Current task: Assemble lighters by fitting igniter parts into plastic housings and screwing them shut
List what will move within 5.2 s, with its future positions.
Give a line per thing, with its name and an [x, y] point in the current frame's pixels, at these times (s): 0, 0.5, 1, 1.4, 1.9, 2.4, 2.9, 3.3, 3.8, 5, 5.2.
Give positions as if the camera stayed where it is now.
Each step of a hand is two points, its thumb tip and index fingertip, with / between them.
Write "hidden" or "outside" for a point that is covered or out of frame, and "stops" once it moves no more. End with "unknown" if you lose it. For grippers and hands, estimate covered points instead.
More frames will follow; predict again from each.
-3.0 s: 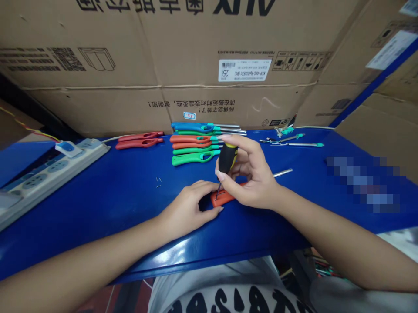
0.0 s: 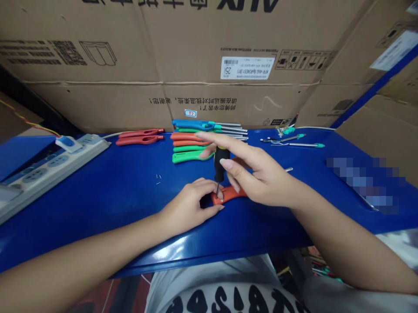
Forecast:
black and yellow screwdriver: [221, 167] [231, 165] [210, 167] [215, 170] [228, 168] [219, 169] [217, 170] [216, 171] [231, 172] [225, 175] [217, 175]
left hand: [221, 205]/[222, 204] [222, 206]/[222, 204] [223, 207]/[225, 194] [224, 208]/[226, 194] [224, 208]/[227, 193] [225, 207]/[228, 195] [224, 207]/[226, 195] [225, 206]/[226, 195] [225, 207]/[227, 194] [224, 205]/[227, 195] [224, 205]/[226, 197]
right hand: [221, 165]/[199, 144] [213, 173]/[207, 149] [209, 166]/[188, 148] [214, 173]/[197, 152] [210, 178]/[206, 160] [218, 157]/[205, 144] [221, 168]/[198, 155] [220, 169]/[199, 157] [214, 182]/[211, 165] [214, 183]/[207, 169] [222, 171]/[198, 164]

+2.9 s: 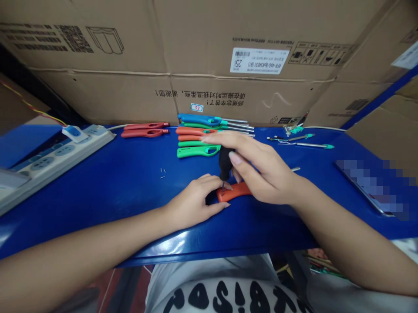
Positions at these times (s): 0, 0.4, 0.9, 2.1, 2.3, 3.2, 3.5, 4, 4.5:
black and yellow screwdriver: [225, 166] [224, 166] [241, 168] [234, 171] [226, 171] [229, 167] [260, 128] [236, 146] [239, 140]
orange utility lighter: [238, 190] [237, 191] [237, 192] [236, 193] [237, 192] [230, 194] [227, 181] [224, 177] [224, 177]
left hand: [228, 204]/[230, 192] [229, 203]/[231, 192] [229, 204]/[231, 191] [228, 202]/[231, 192] [228, 202]/[230, 194] [226, 202]/[230, 195] [201, 189]/[212, 179] [183, 156]/[180, 149] [182, 159]/[182, 150]
right hand: [231, 164]/[206, 149] [230, 165]/[208, 151] [222, 178]/[219, 160] [222, 179]/[215, 165] [232, 167]/[206, 159] [217, 168]/[215, 147] [259, 105]/[256, 115] [233, 148]/[233, 145] [232, 142]/[230, 140]

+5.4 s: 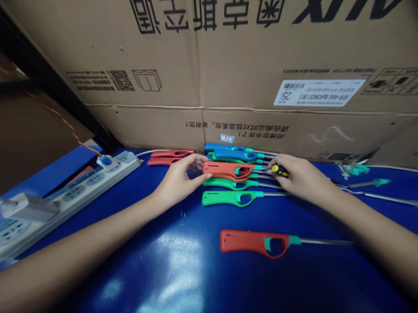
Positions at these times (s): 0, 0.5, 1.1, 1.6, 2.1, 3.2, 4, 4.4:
black and yellow screwdriver: [279, 170] [284, 167] [289, 162] [292, 160] [298, 156] [288, 167] [296, 161] [300, 160]
orange utility lighter: [234, 169] [239, 159] [250, 145] [251, 148] [258, 139] [249, 158] [266, 147] [269, 144]
blue utility lighter: [238, 155] [238, 155] [238, 155] [240, 158] [242, 156] [235, 176] stops
left hand: [211, 176]/[209, 163] [215, 182]/[209, 167] [214, 186]/[212, 172] [230, 159]/[224, 153] [223, 161]/[223, 149] [214, 162]/[212, 157] [217, 166]/[213, 163] [215, 168]/[212, 156]
right hand: [275, 171]/[270, 171] [272, 168]/[273, 169] [277, 164]/[280, 165] [282, 161]/[283, 162] [286, 157]/[287, 158] [279, 170]/[279, 171] [283, 162]/[288, 163] [288, 162]/[290, 160]

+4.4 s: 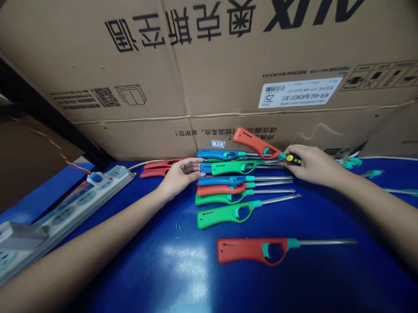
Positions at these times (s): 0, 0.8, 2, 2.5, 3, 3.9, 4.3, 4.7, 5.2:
black and yellow screwdriver: [293, 159] hidden hidden [258, 241] [242, 203] [287, 212] [227, 232] [213, 234] [300, 214]
orange utility lighter: [261, 250] [261, 250] hidden [238, 236] [227, 205] [238, 214] stops
green utility lighter: [233, 213] [233, 213] [233, 213] [230, 221] [222, 203] stops
green utility lighter: [226, 198] [226, 198] [224, 208] [204, 221] [223, 260] outside [250, 282] [251, 280] [287, 283]
orange utility lighter: [261, 146] [256, 168] stops
tiny silver screw: hidden hidden hidden hidden hidden [169, 250] [169, 250] [167, 251] [221, 236]
left hand: [209, 175]/[205, 162] [201, 191]/[200, 176] [203, 221]/[209, 210] [174, 222]/[177, 194] unknown

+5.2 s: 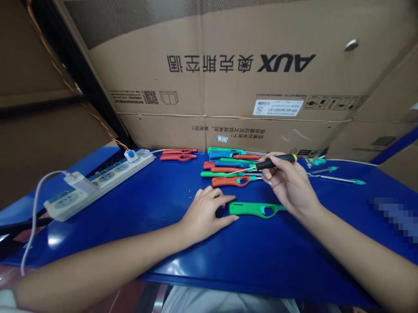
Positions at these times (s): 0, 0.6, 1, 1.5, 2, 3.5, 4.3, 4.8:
black and yellow screwdriver: [266, 163] [273, 178] [274, 179] [273, 181] [275, 181] [251, 177] [246, 178] [245, 178]
green utility lighter: [260, 210] [262, 208] [263, 208] [263, 208] [262, 208] [251, 211] stops
tiny silver screw: [225, 175] [235, 199] [237, 200] [238, 203] [240, 204] [237, 207] [236, 208] hidden
left hand: [238, 217]/[236, 198] [240, 203]/[239, 201] [241, 204]/[241, 207] [242, 207]/[241, 209] [242, 209]/[241, 210] [237, 217]/[241, 202] [237, 216]/[242, 208] [238, 216]/[238, 213]
right hand: [269, 157]/[267, 158] [277, 170]/[277, 169] [279, 170]/[279, 170] [278, 172]/[278, 171] [277, 173]/[278, 171] [244, 186]/[252, 157] [240, 191]/[244, 160] [241, 183]/[234, 158]

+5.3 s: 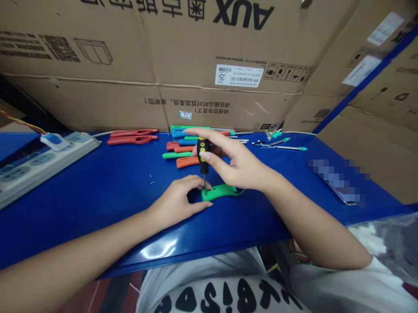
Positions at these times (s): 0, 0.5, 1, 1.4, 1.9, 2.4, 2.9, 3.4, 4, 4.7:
black and yellow screwdriver: [204, 158] [217, 163] [212, 164] [211, 162] [211, 166] [212, 168] [208, 162] [218, 162] [206, 164] [211, 161]
right hand: [201, 157]/[185, 135] [204, 171]/[195, 151] [212, 161]/[195, 147] [208, 160]/[192, 139] [203, 173]/[188, 153] [209, 162]/[195, 144] [210, 158]/[191, 143] [200, 168]/[194, 149] [207, 163]/[186, 140] [206, 165]/[194, 135]

